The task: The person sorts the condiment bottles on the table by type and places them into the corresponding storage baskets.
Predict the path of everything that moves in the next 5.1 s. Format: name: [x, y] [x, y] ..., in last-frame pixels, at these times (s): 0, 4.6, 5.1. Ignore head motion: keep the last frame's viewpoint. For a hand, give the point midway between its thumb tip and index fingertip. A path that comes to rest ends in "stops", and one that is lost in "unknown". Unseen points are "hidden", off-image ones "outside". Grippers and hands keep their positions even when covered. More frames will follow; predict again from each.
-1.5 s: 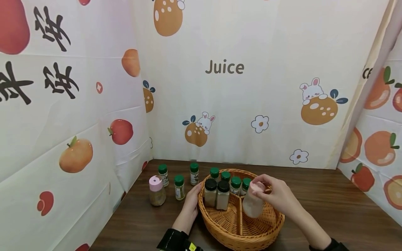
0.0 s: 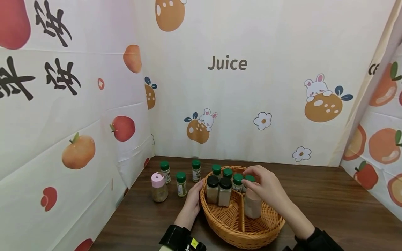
jar with lilac-pink lid: [159, 188] [168, 178] [182, 186]
right hand: [243, 180] [165, 169] [181, 175]

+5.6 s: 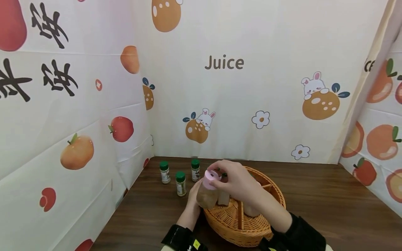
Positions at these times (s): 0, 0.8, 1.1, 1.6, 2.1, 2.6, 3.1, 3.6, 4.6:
jar with lilac-pink lid: [209, 190] [249, 201] [256, 205] [257, 211] [254, 213] stops
right hand: [208, 178] [252, 189] [259, 193] [259, 200] [255, 204] [254, 206] [254, 206] [256, 206] [234, 182]

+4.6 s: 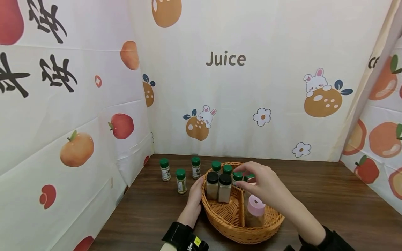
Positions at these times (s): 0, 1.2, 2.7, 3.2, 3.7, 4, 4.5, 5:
green-capped spice bottle with yellowish contents: [182, 181] [182, 181] [181, 179] [194, 162] [216, 149] [229, 150] [240, 157] [250, 161]
right hand: [235, 180] [179, 164] [178, 171] [192, 154] [217, 140] [229, 142] [239, 150] [249, 155]

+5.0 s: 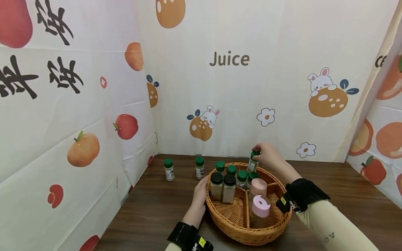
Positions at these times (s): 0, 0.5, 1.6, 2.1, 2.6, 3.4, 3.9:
green-capped spice bottle with yellowish contents: [254, 162] [263, 172] stops
right hand: [253, 156] [262, 168] [263, 175] [263, 175] [262, 174] [262, 175] [257, 173]

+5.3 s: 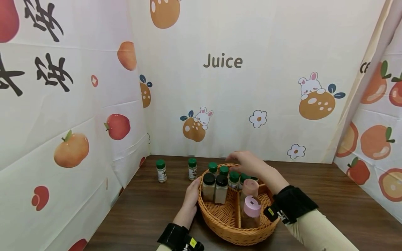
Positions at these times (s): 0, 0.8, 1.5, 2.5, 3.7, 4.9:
right hand: [228, 167] [218, 163] [205, 160] [196, 163] [192, 165] [187, 162]

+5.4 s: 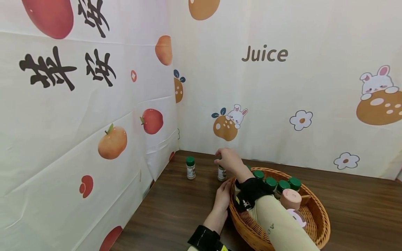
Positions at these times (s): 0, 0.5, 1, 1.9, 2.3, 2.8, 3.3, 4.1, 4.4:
green-capped spice bottle with white label: [222, 170] [222, 171] [223, 169] [235, 160] [244, 157] [254, 157] [261, 160] [260, 162] [259, 163]
right hand: [215, 160] [220, 163] [222, 162] [234, 153] [243, 150] [254, 150] [261, 153] [260, 156] [259, 158]

